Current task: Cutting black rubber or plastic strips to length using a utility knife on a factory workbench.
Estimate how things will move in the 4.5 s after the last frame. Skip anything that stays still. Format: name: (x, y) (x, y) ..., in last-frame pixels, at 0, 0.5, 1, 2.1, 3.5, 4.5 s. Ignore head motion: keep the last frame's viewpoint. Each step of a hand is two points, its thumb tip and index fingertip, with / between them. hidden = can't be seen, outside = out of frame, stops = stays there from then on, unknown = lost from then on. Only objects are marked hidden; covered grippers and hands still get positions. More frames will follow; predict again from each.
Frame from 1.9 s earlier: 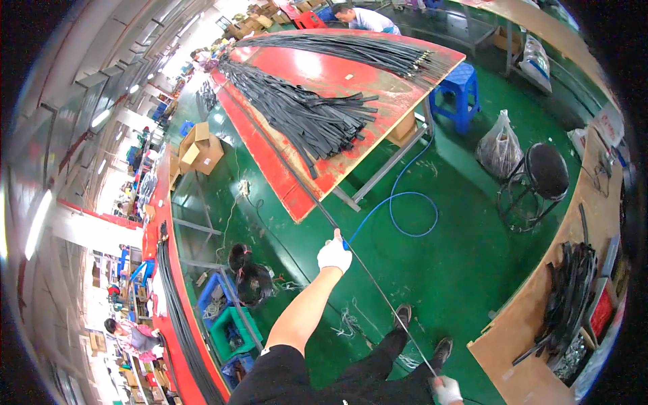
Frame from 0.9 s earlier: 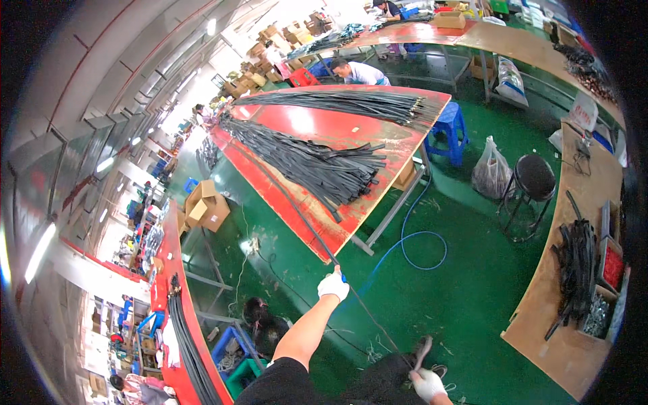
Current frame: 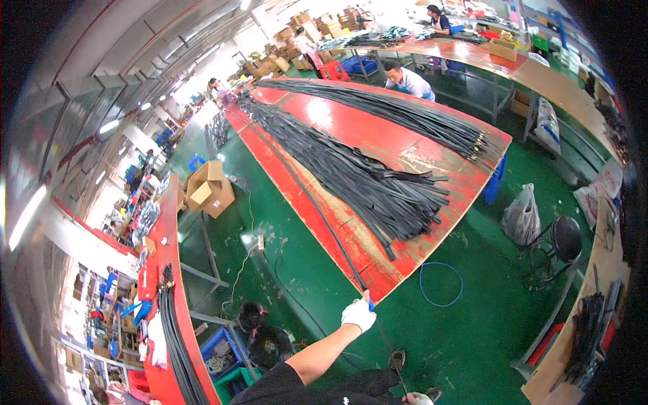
long black rubber sleeve: (309, 196) (305, 205) (309, 208) (288, 192) (299, 184) (307, 186)
thin black cable: (393, 359) (396, 348) (393, 336) (388, 320) (396, 298) hidden
blue air blow gun with hose: (371, 306) (372, 309) (376, 315) (378, 315) (395, 304) (387, 303)
left hand: (372, 312)/(367, 290) (368, 313)/(365, 292) (373, 318)/(371, 297) (377, 319)/(373, 300) (395, 312)/(385, 291) (388, 310)/(382, 288)
right hand: (407, 394)/(401, 397) (413, 386)/(412, 385) (409, 365)/(408, 371) (384, 318)/(383, 317) (393, 299)/(392, 298) (382, 297)/(385, 298)

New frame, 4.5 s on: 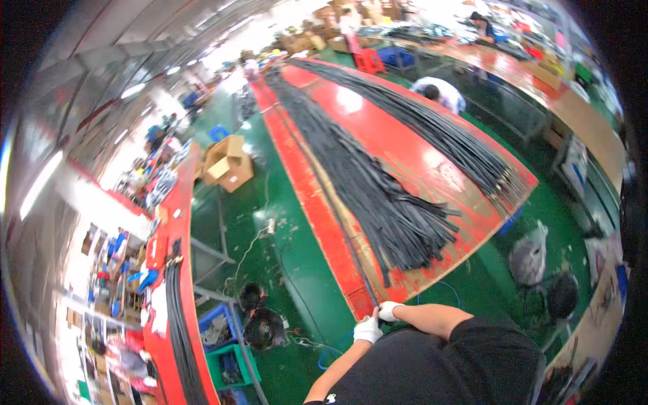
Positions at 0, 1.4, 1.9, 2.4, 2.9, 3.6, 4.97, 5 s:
long black rubber sleeve: (324, 194) (336, 201) (333, 191) (320, 188) (316, 189) (322, 193) (342, 195) (331, 205)
blue air blow gun with hose: (378, 322) (379, 326) (385, 323) (388, 319) (389, 317) (390, 319) (401, 311) (391, 317)
left hand: (378, 329)/(377, 307) (378, 330)/(376, 308) (383, 326)/(384, 306) (387, 320)/(388, 304) stops
right hand: (375, 314)/(379, 314) (378, 315)/(381, 316) (385, 311)/(388, 311) (389, 308)/(393, 308) (390, 307)/(394, 307) (392, 312)/(394, 308) (395, 327)/(396, 328) (398, 329)/(398, 330)

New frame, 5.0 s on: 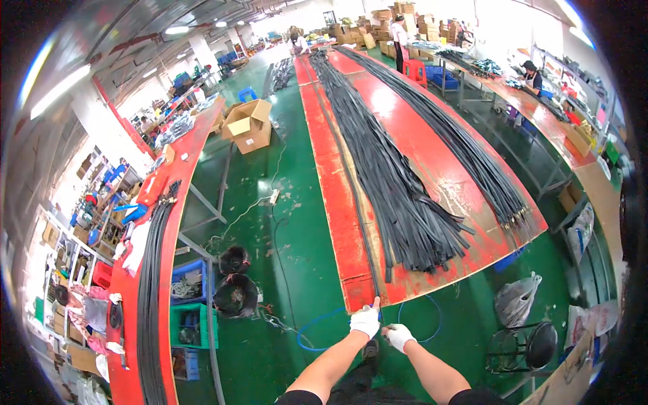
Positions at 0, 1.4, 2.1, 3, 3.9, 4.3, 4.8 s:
right hand: (382, 330)/(381, 332) (387, 320)/(382, 321) (386, 323)/(382, 324) (388, 322)/(383, 325) (390, 325)/(385, 330) (384, 316)/(380, 317) (386, 315)/(382, 316)

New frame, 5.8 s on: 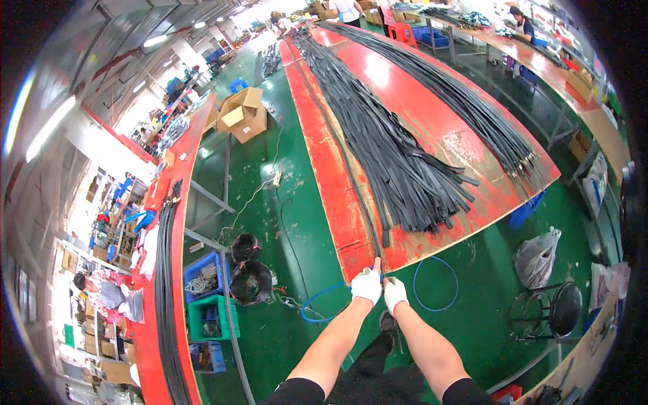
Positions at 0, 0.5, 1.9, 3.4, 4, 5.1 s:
thin black cable: (385, 280) (391, 273) (383, 264) (387, 272) stops
blue air blow gun with hose: (381, 278) (385, 269) (378, 258) stops
left hand: (379, 278)/(375, 258) (381, 271)/(378, 249) (376, 263)/(372, 237) stops
right hand: (384, 279)/(383, 280) (389, 273)/(387, 272) (384, 265)/(383, 265) (388, 275)/(383, 277) stops

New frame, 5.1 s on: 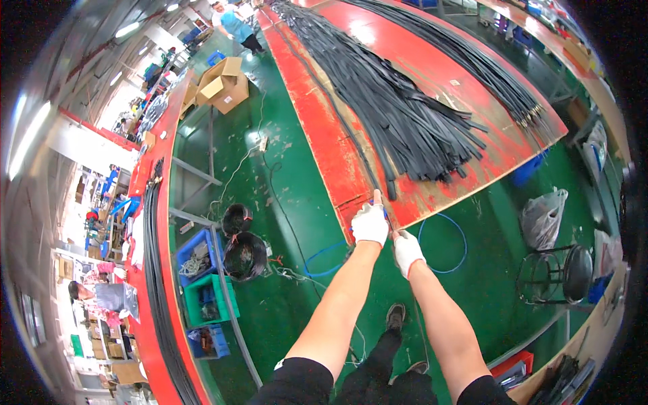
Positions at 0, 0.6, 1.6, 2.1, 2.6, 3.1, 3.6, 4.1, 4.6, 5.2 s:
long black rubber sleeve: (336, 109) (345, 120) (341, 117) (341, 124) (350, 126) (350, 122) (346, 113) (349, 139) (339, 130) (349, 137)
thin black cable: (393, 232) (412, 290) (403, 272) (408, 282) (395, 249) (410, 301) (402, 250) (402, 293) stops
blue air blow gun with hose: (385, 215) (385, 214) (378, 214) (383, 217) (383, 217) (379, 214) (389, 222) (380, 235) (388, 241) (387, 241)
left hand: (380, 219)/(372, 192) (385, 220)/(376, 193) (378, 217)/(367, 192) (379, 218)/(371, 196) (379, 217)/(372, 196) (379, 219)/(372, 193) (384, 223)/(380, 200) (376, 238)/(370, 215) (381, 244)/(379, 219) (380, 245)/(376, 221)
right hand: (394, 232)/(390, 236) (432, 359)/(428, 357) (418, 315)/(413, 316) (443, 377)/(436, 383) (403, 267)/(396, 270) (442, 391)/(438, 391) (409, 265)/(402, 269) (420, 350)/(416, 352) (425, 324)/(417, 330) (419, 333)/(414, 339)

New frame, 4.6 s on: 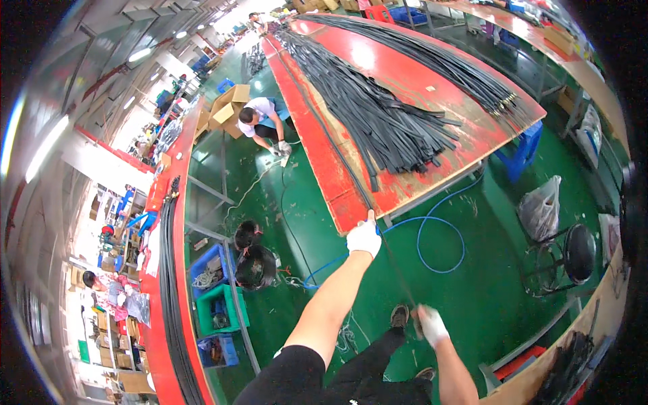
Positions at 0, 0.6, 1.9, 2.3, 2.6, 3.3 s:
long black rubber sleeve: (328, 137) (336, 141) (332, 148) (331, 155) (339, 156) (338, 157)
thin black cable: (397, 271) (397, 274) (406, 310) (397, 294) (390, 266) (413, 333)
blue air blow gun with hose: (378, 230) (377, 231) (374, 237) (373, 246) (379, 244) (382, 247)
left hand: (371, 232)/(369, 212) (370, 234)/(365, 213) (371, 239)/(364, 218) (370, 251)/(365, 228) (375, 248)/(370, 225) (378, 250)/(371, 226)
right hand: (418, 308)/(412, 316) (414, 318)/(410, 325) (431, 388)/(430, 389) (419, 342)/(415, 347) (392, 273)/(389, 281) outside

